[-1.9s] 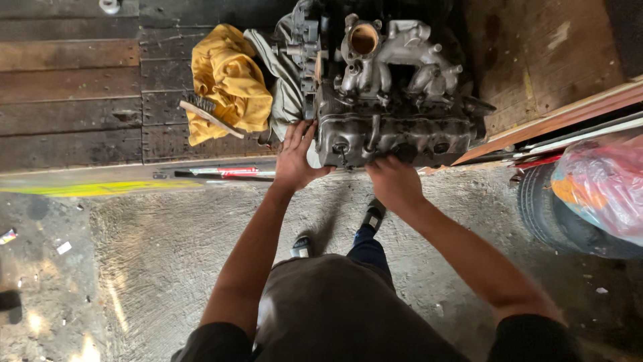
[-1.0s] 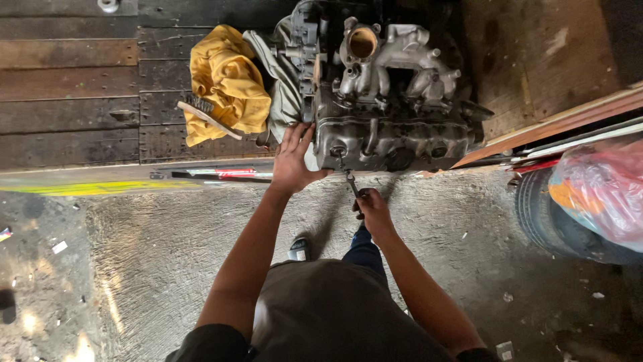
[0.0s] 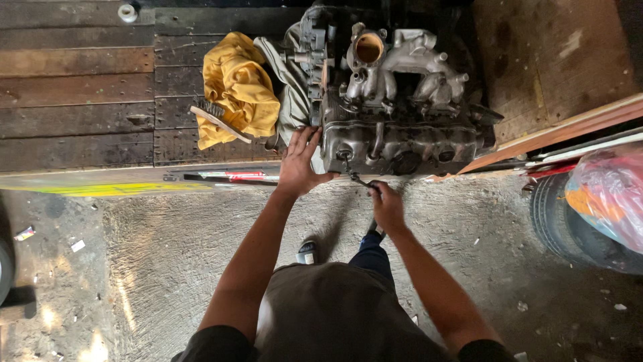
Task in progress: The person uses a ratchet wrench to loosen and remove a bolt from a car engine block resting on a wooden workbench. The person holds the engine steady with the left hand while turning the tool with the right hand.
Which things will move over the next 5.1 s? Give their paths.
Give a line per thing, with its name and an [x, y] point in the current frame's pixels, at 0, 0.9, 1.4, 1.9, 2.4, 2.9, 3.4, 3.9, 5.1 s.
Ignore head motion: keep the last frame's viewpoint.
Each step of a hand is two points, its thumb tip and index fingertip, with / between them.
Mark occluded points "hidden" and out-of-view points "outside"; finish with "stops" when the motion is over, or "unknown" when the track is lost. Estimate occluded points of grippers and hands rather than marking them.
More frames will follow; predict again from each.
metal wrench: [368, 185] [382, 185] [354, 191] [353, 190] [372, 183] [373, 171] [395, 196] [358, 190] [362, 170]
right hand: [371, 188]/[370, 185] [388, 193]/[392, 190] [355, 199]/[354, 196] [354, 198]/[353, 196] [376, 189]/[381, 186] [385, 178]/[385, 178] [398, 205]/[396, 201] [359, 199]/[359, 195] [370, 176]/[369, 171]

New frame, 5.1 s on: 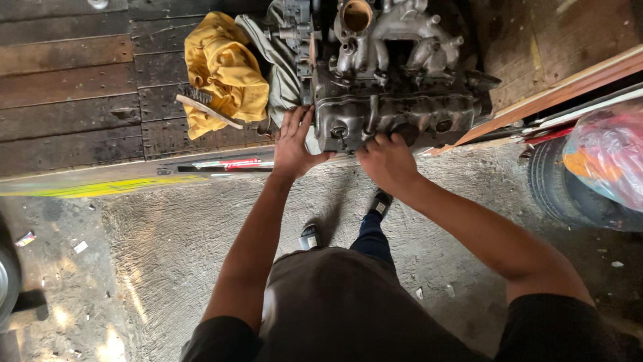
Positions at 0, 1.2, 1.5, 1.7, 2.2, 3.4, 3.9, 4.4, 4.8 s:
metal wrench: [360, 152] [346, 171] [362, 167] [374, 156] [371, 170] [368, 160] [378, 162] [365, 158] [363, 158]
left hand: [333, 159]/[308, 109] [330, 160]/[307, 110] [330, 161]/[308, 111] [332, 158]/[311, 109] [333, 159]/[311, 108] [336, 159]/[313, 108] [332, 156]/[301, 117] [324, 182]/[306, 170] [327, 169]/[311, 155]
right hand: [369, 157]/[367, 152] [347, 179]/[345, 174] [362, 172]/[362, 169] [380, 162]/[385, 159] [376, 176]/[377, 172] [375, 168]/[378, 167] [384, 168]/[383, 159] [370, 162]/[372, 162] [370, 164]/[371, 163]

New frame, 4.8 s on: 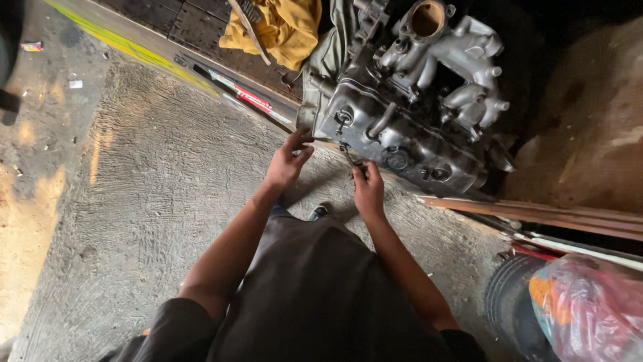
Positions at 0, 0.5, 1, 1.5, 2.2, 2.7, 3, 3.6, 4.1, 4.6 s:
left hand: [311, 149]/[306, 128] [309, 139]/[313, 120] [304, 142]/[311, 119] [308, 141]/[312, 120] [305, 135]/[315, 120] [304, 141]/[318, 118] [307, 145]/[316, 121] [306, 145]/[308, 113] stops
right hand: [355, 170]/[356, 170] [356, 167]/[358, 158] [366, 178]/[371, 173] [350, 177]/[356, 174] [358, 174]/[363, 174] [363, 180]/[367, 177] [354, 183]/[359, 179] [345, 169]/[350, 167] [347, 167]/[350, 162] [351, 166]/[354, 163]

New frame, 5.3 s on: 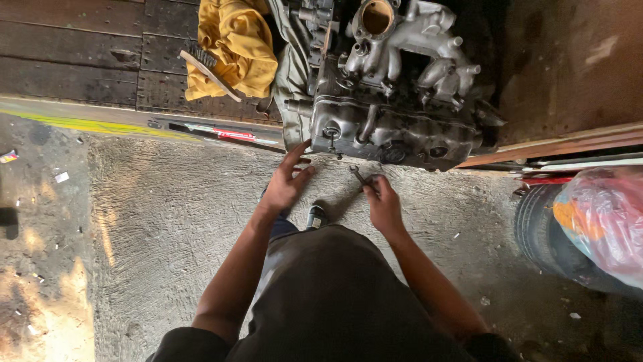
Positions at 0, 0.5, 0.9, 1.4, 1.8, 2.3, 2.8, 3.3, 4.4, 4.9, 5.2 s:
metal wrench: [363, 181] [339, 172] [343, 171] [354, 161] [361, 181] [344, 173] [341, 175] [351, 170] [352, 183] [344, 176] [345, 172]
left hand: [314, 169]/[308, 140] [312, 169]/[307, 141] [309, 168]/[306, 145] [304, 158]/[299, 144] [301, 154]/[296, 147] [316, 164]/[308, 133] [317, 166]/[309, 133] [315, 167]/[307, 135] [322, 160]/[299, 99] [325, 159]/[307, 96] [323, 158]/[307, 96]
right hand: [365, 186]/[367, 180] [341, 182]/[341, 178] [343, 175]/[343, 170] [369, 175]/[365, 169] [368, 189]/[369, 186] [345, 182]/[346, 177] [343, 183]/[343, 180] [355, 177]/[356, 172] [358, 194]/[357, 185] [347, 184]/[349, 181] [345, 178]/[348, 176]

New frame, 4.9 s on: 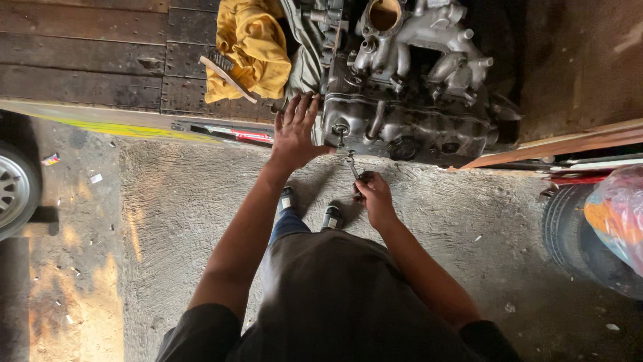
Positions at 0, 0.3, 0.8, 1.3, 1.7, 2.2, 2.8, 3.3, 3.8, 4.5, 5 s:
metal wrench: [356, 173] [356, 169] [368, 161] [376, 159] [364, 178] [349, 169] [364, 159] [366, 162] [360, 175] [345, 168] [343, 166]
right hand: [359, 181]/[360, 178] [356, 175]/[360, 173] [375, 170]/[378, 166] [382, 169]/[387, 166] [366, 185]/[365, 182] [351, 176]/[351, 172] [372, 166]/[374, 161] [377, 166]/[380, 164] [362, 181]/[364, 179] [347, 176]/[348, 173] [343, 172]/[344, 167]

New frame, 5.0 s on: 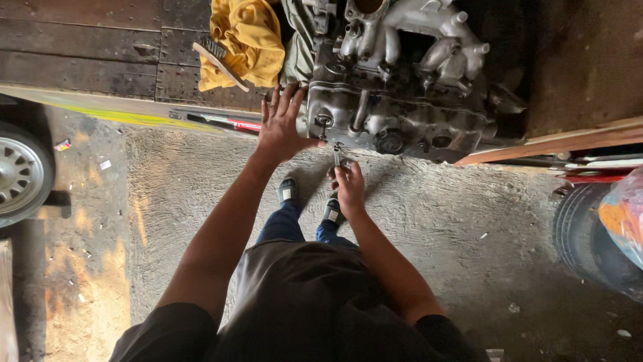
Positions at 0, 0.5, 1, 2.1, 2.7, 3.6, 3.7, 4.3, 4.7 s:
metal wrench: [338, 162] [358, 156] [374, 158] [349, 163] [360, 154] [354, 165] [352, 163] [361, 150] [348, 142]
right hand: [336, 169]/[339, 163] [369, 162]/[371, 157] [382, 170]/[389, 166] [348, 170]/[348, 165] [371, 165]/[374, 165] [355, 174]/[354, 171] [353, 173]/[352, 171] [370, 160]/[372, 155] [358, 154]/[360, 151]

